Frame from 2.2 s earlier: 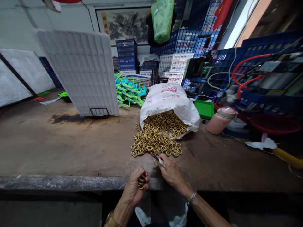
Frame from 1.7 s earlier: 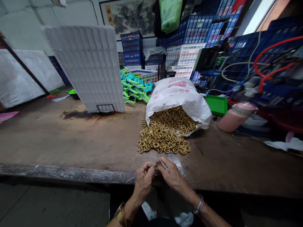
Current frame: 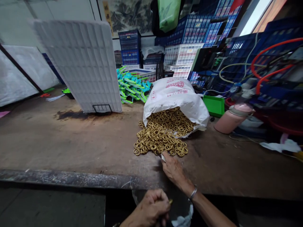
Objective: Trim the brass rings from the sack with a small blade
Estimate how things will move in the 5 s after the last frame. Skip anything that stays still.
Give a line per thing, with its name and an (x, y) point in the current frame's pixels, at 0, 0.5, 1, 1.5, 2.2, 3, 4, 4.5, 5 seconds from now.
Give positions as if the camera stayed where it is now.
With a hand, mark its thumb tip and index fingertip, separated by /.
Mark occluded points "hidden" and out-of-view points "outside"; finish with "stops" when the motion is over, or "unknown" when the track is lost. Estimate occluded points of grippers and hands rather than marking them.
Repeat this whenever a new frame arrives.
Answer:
small blade with white handle: (163, 158) (154, 150) (164, 155) (165, 168) (162, 169) (160, 155) (154, 162) (159, 156) (158, 159)
brass ring: hidden hidden (159, 158) (156, 171) (156, 171) (152, 176) hidden hidden hidden
right hand: (166, 161)/(161, 159) (159, 154)/(154, 150) (160, 154)/(158, 156) (158, 170)/(159, 174) (161, 172)/(160, 176) (162, 157)/(160, 153) (154, 163)/(152, 165) (153, 158)/(154, 166) (153, 159)/(154, 164)

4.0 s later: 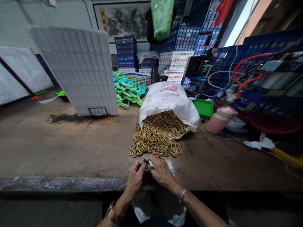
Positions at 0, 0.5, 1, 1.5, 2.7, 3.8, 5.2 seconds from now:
small blade with white handle: (150, 163) (155, 157) (154, 160) (152, 167) (149, 167) (145, 151) (166, 171)
brass ring: (145, 166) (148, 164) (147, 166) (146, 167) (142, 167) (134, 177) hidden
right hand: (150, 164)/(148, 166) (149, 159)/(150, 167) (149, 160)/(150, 165) (154, 172)/(149, 170) (155, 172)/(150, 170) (148, 151)/(147, 152) (160, 173)/(161, 180)

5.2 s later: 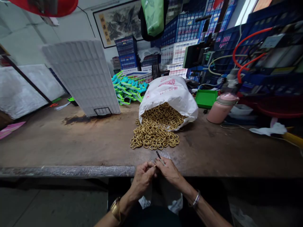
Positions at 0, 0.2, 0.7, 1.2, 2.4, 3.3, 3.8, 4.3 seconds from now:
small blade with white handle: (160, 158) (160, 157) (156, 166) (156, 160) (162, 148) (158, 152) (156, 159) (155, 157)
brass ring: hidden hidden hidden hidden (154, 153) (152, 163) (149, 160) (148, 161)
left hand: (156, 167)/(156, 172) (156, 166)/(156, 171) (152, 163)/(153, 169) (153, 164)/(153, 171) (147, 154)/(148, 155) (149, 162)/(154, 162) (149, 159)/(149, 165) (147, 158)/(149, 166)
right hand: (155, 160)/(156, 166) (155, 159)/(156, 166) (161, 171)/(155, 170) (161, 164)/(158, 163) (156, 149)/(157, 154) (151, 159)/(155, 161) (151, 157)/(152, 162) (150, 157)/(152, 163)

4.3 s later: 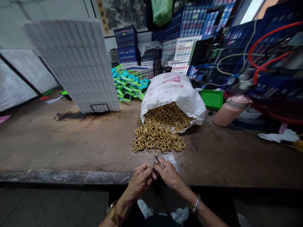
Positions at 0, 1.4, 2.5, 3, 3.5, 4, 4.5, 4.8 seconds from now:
small blade with white handle: (160, 163) (155, 152) (158, 160) (157, 162) (153, 167) (154, 153) (150, 148) (158, 156)
brass ring: (156, 153) hidden (149, 165) (149, 166) (148, 167) (147, 171) hidden hidden
brass ring: hidden hidden hidden hidden hidden hidden (148, 151) (149, 158)
left hand: (153, 166)/(155, 174) (147, 166)/(149, 170) (147, 163)/(148, 167) (149, 165)/(150, 172) (148, 164)/(147, 170) (146, 169)/(148, 176) (140, 165)/(142, 171) (143, 162)/(143, 162)
right hand: (154, 164)/(156, 170) (157, 154)/(156, 151) (152, 162)/(153, 164) (151, 161)/(153, 165) (158, 173)/(152, 172) (157, 156)/(153, 154) (153, 151)/(151, 150) (151, 155)/(153, 162)

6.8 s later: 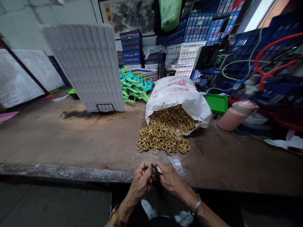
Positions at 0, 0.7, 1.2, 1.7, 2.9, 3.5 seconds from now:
small blade with white handle: (158, 168) (154, 152) (155, 151) (161, 159) (160, 160) (158, 170)
brass ring: (152, 168) (146, 169) hidden hidden hidden hidden
brass ring: (154, 151) hidden hidden (155, 160) (153, 167) (153, 168)
left hand: (153, 166)/(151, 172) (147, 165)/(149, 171) (143, 166)/(144, 167) (144, 164)/(144, 165) (152, 166)/(152, 174) (153, 167)/(151, 173)
right hand: (163, 176)/(155, 173) (156, 153)/(157, 151) (157, 152)/(158, 150) (158, 159)/(158, 160) (154, 161)/(156, 169) (163, 176)/(157, 175)

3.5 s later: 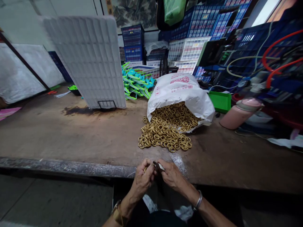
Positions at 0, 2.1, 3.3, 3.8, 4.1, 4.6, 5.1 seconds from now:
small blade with white handle: (160, 166) (168, 155) (166, 166) (173, 150) (172, 150) (169, 162) (169, 156)
brass ring: hidden (160, 162) (162, 165) (162, 166) (158, 172) hidden hidden
left hand: (155, 163)/(153, 169) (163, 163)/(164, 166) (162, 162)/(162, 168) (161, 163)/(164, 169) (157, 162)/(160, 166) (162, 162)/(161, 165) (161, 162)/(159, 164)
right hand: (165, 172)/(158, 171) (163, 158)/(165, 164) (171, 171)/(164, 169) (176, 152)/(174, 148) (175, 152)/(173, 151) (162, 161)/(165, 167) (162, 157)/(163, 165)

